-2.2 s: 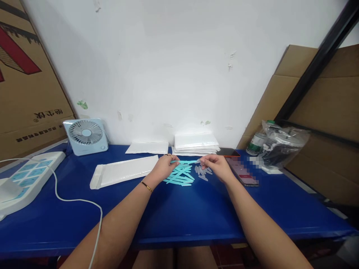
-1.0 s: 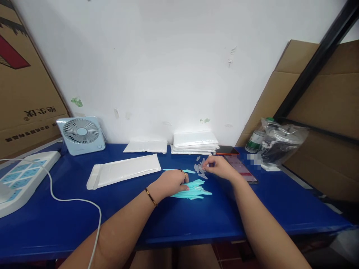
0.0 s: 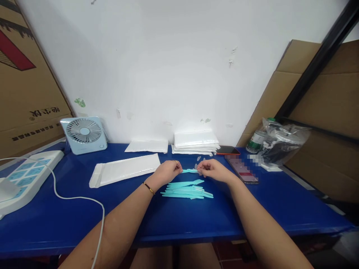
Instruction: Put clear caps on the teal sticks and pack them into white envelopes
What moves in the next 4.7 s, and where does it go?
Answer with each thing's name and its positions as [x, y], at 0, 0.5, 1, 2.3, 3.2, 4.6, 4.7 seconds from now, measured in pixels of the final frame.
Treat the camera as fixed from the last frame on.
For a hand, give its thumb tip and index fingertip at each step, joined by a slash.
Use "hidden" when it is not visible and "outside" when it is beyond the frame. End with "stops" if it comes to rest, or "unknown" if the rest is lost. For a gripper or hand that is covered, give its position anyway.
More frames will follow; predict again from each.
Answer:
teal stick: hidden hidden hidden hidden [186, 181] [181, 172] [181, 172]
clear plastic cap: hidden [204, 167] [202, 170] [197, 167] hidden hidden hidden
left hand: [181, 171]/[181, 172] [187, 186]/[185, 181] [180, 171]/[179, 175] [179, 164]/[177, 168] [182, 179]/[182, 181] [178, 172]/[175, 175] [179, 171]/[175, 175]
right hand: [199, 172]/[197, 173] [205, 169]/[206, 170] [205, 173]/[205, 173] [199, 168]/[200, 167] [206, 170]/[203, 170] [203, 173]/[205, 173] [201, 174]/[203, 173]

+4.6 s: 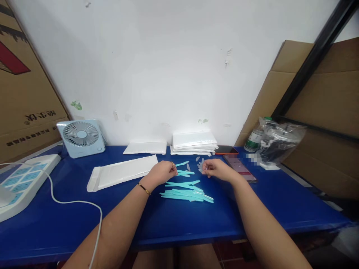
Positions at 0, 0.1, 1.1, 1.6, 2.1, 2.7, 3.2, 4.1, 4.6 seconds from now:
clear plastic cap: hidden hidden hidden [202, 174] [198, 174] [197, 175] [194, 177] hidden hidden
clear plastic cap: hidden hidden hidden hidden hidden hidden hidden [204, 166] [200, 173]
left hand: [177, 173]/[174, 176] [178, 173]/[175, 176] [177, 170]/[178, 165] [187, 180]/[184, 182] [183, 177]/[182, 178] [182, 177]/[181, 178] [182, 178]/[181, 178] [180, 175]/[178, 177] [182, 178]/[181, 180]
right hand: [202, 174]/[204, 173] [200, 174]/[202, 173] [196, 170]/[196, 169] [207, 176]/[204, 176] [203, 175]/[200, 175] [201, 177]/[199, 177] [198, 177]/[195, 177] [206, 166]/[204, 167] [203, 175]/[202, 174]

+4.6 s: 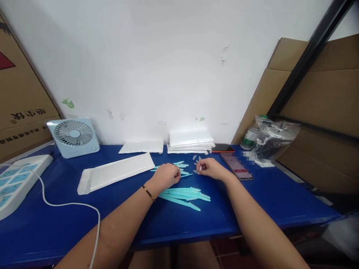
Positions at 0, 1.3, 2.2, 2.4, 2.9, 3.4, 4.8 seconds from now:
clear plastic cap: hidden [202, 171] [193, 176] [193, 175] [189, 173] hidden hidden
right hand: [200, 173]/[198, 172] [205, 174]/[204, 171] [196, 178]/[194, 176] [196, 176]/[194, 175] [192, 175]/[189, 173] [198, 167]/[198, 167] [200, 163]/[199, 165]

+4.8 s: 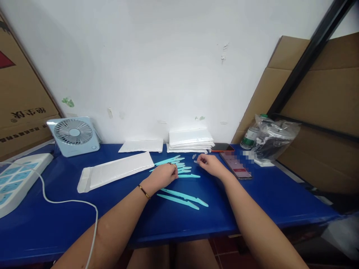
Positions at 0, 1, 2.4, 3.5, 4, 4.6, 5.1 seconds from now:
teal stick: [183, 176] [178, 165] [178, 163] hidden hidden hidden hidden
teal stick: hidden [177, 193] [177, 193] [181, 179] [180, 169] [180, 169] hidden
clear plastic cap: hidden hidden hidden [198, 158] [191, 166] [188, 167] hidden
left hand: [177, 176]/[176, 177] [176, 168]/[173, 169] [173, 165]/[171, 166] [185, 179]/[182, 181] [181, 168]/[179, 170] [181, 168]/[180, 170] [184, 187]/[186, 181]
right hand: [200, 162]/[198, 164] [193, 162]/[190, 160] [194, 162]/[192, 159] [201, 158]/[201, 158] [195, 167]/[193, 163] [190, 169]/[189, 166] [203, 158]/[199, 156]

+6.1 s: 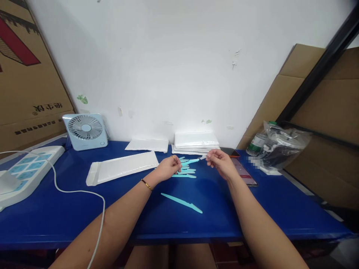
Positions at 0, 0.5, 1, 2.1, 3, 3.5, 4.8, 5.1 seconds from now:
bunch of teal sticks: [183, 168] [183, 168] [183, 168] [183, 168] [183, 170] [185, 176] [189, 181] [189, 184]
teal stick: [182, 203] [182, 203] [182, 203] [183, 163] hidden hidden hidden hidden
left hand: [183, 165]/[180, 166] [183, 165]/[180, 166] [184, 174]/[182, 168] [180, 168]/[178, 168] [180, 177]/[178, 164] [180, 180]/[179, 176] [187, 187]/[185, 185] [183, 184]/[181, 184]
right hand: [208, 155]/[209, 155] [205, 161]/[206, 160] [204, 163]/[199, 156] [202, 162]/[202, 158] [191, 182]/[189, 158] [191, 183]/[188, 177] [195, 173]/[193, 173] [194, 181]/[193, 178]

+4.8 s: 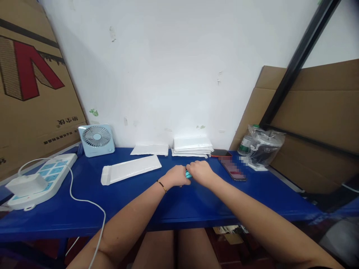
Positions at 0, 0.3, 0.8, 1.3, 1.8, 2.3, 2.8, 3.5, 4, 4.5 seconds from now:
white padded envelope: [132, 169] [132, 169] [131, 170] [132, 182] [179, 195] [179, 183] [175, 189] [177, 184] [192, 175] [179, 190]
bunch of teal sticks: [188, 174] [187, 176] [195, 175] [206, 169] [209, 173] [208, 176] [195, 180] [199, 176] [201, 175] [198, 202]
left hand: [187, 182]/[185, 181] [183, 180]/[182, 180] [155, 170]/[154, 165] [156, 185]/[157, 185] [174, 189]/[172, 180] [181, 195]/[185, 169] [191, 187]/[189, 180] [191, 185]/[191, 179] [193, 184]/[196, 162] [191, 215]/[193, 214]
right hand: [192, 171]/[191, 171] [192, 176]/[192, 174] [200, 178]/[201, 176] [206, 172]/[209, 171] [212, 175]/[214, 173] [216, 175]/[216, 174] [200, 175]/[192, 171] [205, 161]/[195, 158] [208, 170]/[208, 169] [208, 200]/[207, 204]

